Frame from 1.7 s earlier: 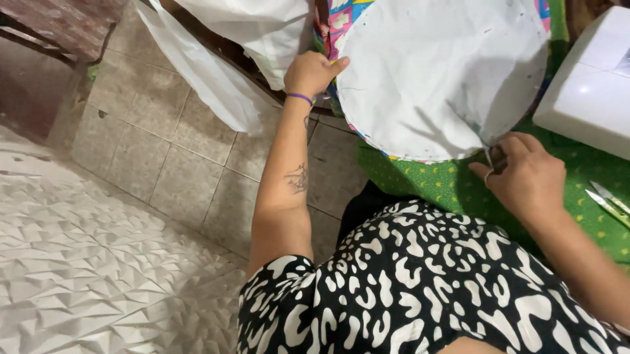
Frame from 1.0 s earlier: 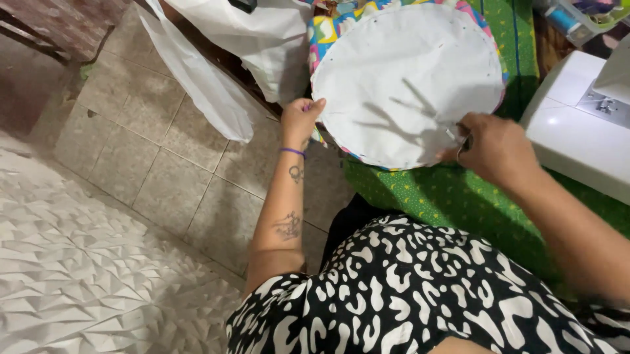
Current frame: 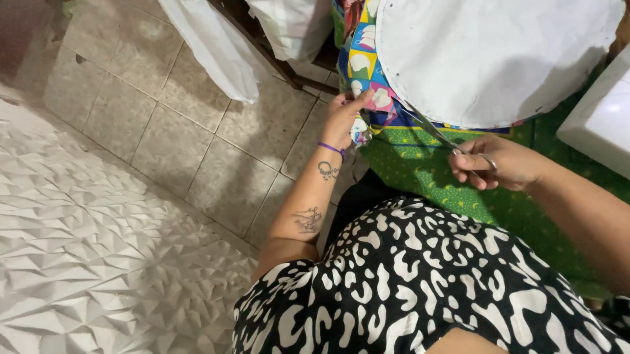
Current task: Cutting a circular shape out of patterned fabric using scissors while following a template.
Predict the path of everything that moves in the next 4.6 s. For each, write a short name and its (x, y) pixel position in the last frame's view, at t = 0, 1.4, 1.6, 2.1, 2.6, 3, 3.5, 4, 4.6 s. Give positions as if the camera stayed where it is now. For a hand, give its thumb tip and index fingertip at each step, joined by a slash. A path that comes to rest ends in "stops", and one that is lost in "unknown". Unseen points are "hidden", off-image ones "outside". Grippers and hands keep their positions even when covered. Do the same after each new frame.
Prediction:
metal scissors: (438, 135) (408, 117) (404, 106) (400, 103) (394, 104) (386, 81) (384, 77) (383, 78) (381, 66)
colorful patterned fabric strip: (364, 81) (363, 75) (365, 74) (365, 74) (363, 74) (360, 69) stops
left hand: (371, 92)/(366, 91) (380, 96)/(374, 93) (381, 96)/(375, 93) (382, 99)/(377, 95) (380, 97)/(374, 93) (375, 97)/(369, 89) (370, 103)/(364, 89) (371, 104)/(367, 89) (362, 100)/(356, 95)
right hand: (453, 160)/(464, 178) (407, 136)/(419, 151) (401, 115)/(407, 141) (391, 109)/(401, 134) (380, 113)/(392, 135) (375, 83)/(380, 113) (375, 77)/(379, 110) (372, 83)/(381, 112) (368, 71)/(372, 104)

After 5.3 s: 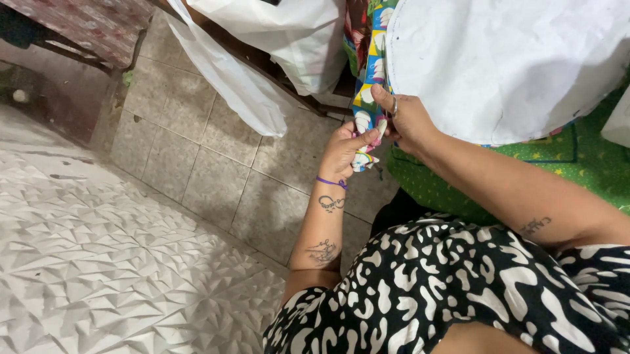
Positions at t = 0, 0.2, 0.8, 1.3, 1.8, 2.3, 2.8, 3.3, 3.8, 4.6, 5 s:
metal scissors: (388, 81) (388, 81) (385, 81) (383, 71) (383, 64) (383, 63) (382, 58) (384, 50) (385, 49) (388, 37) (387, 42)
colorful patterned fabric strip: (367, 98) (368, 98) (367, 99) (366, 100) (366, 101) (365, 102) (362, 102) (362, 101) (360, 79) stops
left hand: (382, 129)/(374, 127) (382, 128)/(374, 126) (383, 131)/(375, 128) (381, 130)/(372, 129) (381, 132)/(372, 129) (382, 135)/(373, 131) (375, 136)/(367, 132) (369, 132)/(361, 128) (370, 5)/(358, 18) (386, 24)/(375, 21) (385, 27)/(379, 25)
right hand: (372, 85)/(386, 116) (372, 85)/(386, 116) (366, 92)/(378, 117) (366, 82)/(373, 105) (368, 75)/(373, 97) (366, 79)/(375, 100) (363, 65)/(367, 88) (364, 46)/(365, 74) (364, 48)/(376, 80) (370, 34)/(377, 67) (365, 44)/(376, 72)

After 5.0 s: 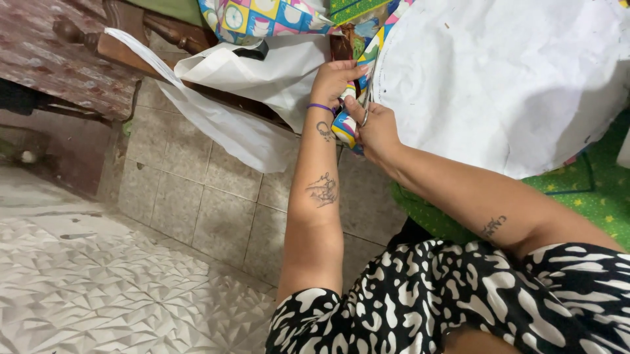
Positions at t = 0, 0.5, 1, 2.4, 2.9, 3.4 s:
metal scissors: (370, 90) (372, 76) (372, 76) (385, 59) (390, 46) (391, 47)
colorful patterned fabric strip: (346, 120) (343, 118) (345, 106) (349, 111) stops
right hand: (348, 95)/(364, 119) (354, 74)/(364, 102) (350, 74)/(356, 98) (365, 52)/(369, 84) (372, 37)/(377, 73) (370, 39)/(380, 71)

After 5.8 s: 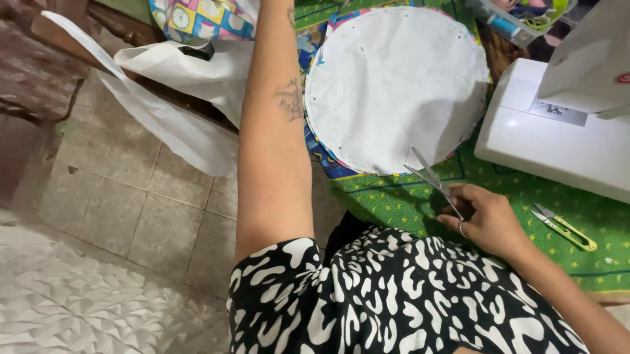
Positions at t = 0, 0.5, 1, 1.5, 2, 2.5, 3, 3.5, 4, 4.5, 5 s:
metal scissors: (436, 183) (403, 193) (432, 225) (421, 229) (363, 206) (335, 185) (333, 181) (328, 177) (320, 170) (316, 165) (308, 155)
white circle template pinned to fabric: (397, 90) (395, 95) (368, 113) (390, 138) (385, 135) (382, 133) (383, 131) (387, 130) stops
left hand: outside (323, 74)/(307, 70) (311, 140)/(308, 139) (329, 168)/(325, 164) (310, 160)/(315, 161) (308, 156)/(311, 159) stops
right hand: (442, 222)/(447, 197) (412, 225)/(408, 185) (436, 264)/(433, 229) (437, 268)/(436, 261) (375, 230)/(389, 240) (338, 203)/(356, 215) (338, 205)/(353, 213) (326, 191)/(340, 207) (313, 180)/(326, 199) (305, 175)/(318, 192) (299, 159)/(306, 179)

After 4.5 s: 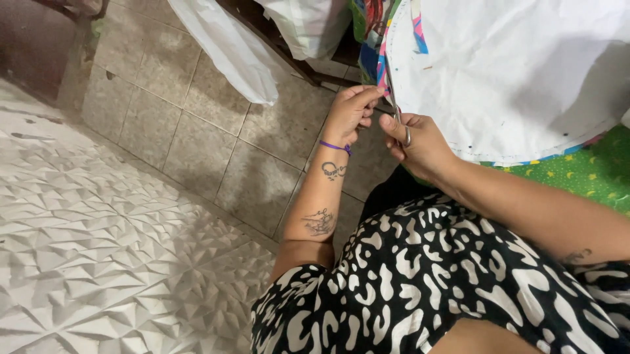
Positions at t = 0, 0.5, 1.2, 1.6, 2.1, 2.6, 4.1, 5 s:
metal scissors: (394, 101) (389, 87) (390, 71) (389, 60) (388, 66) (397, 80) (432, 157) (412, 127)
left hand: (384, 89)/(382, 91) (380, 91)/(381, 91) (378, 90)/(379, 90) (373, 86)/(367, 89) (370, 88)/(371, 86) (365, 35)/(362, 41) (393, 93)/(392, 96) (393, 96)/(392, 97)
right hand: (379, 111)/(388, 135) (377, 89)/(376, 117) (377, 73)/(377, 104) (378, 66)/(371, 97) (368, 68)/(371, 95) (385, 85)/(382, 117) (439, 177)/(447, 201) (400, 145)/(414, 161)

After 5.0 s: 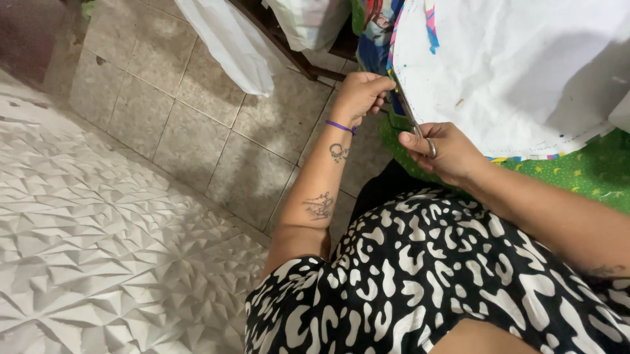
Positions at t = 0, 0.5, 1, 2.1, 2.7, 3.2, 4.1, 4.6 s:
metal scissors: (411, 116) (402, 99) (399, 98) (397, 76) (397, 57) (398, 86) (543, 153) (551, 159)
white circle template pinned to fabric: (513, 61) (516, 60) (516, 58) (527, 55) (527, 55) (527, 55) (531, 63) (531, 67)
left hand: (393, 86)/(391, 87) (392, 86)/(389, 90) (389, 88)/(384, 92) (386, 87)/(387, 93) (378, 92)/(370, 94) (376, 34)/(373, 39) (393, 58)/(393, 45) (404, 80)/(394, 93)
right hand: (399, 134)/(411, 151) (393, 106)/(399, 133) (383, 107)/(394, 132) (384, 80)/(388, 111) (389, 61)/(386, 98) (391, 94)/(387, 129) (533, 192)/(575, 175) (562, 213)/(577, 175)

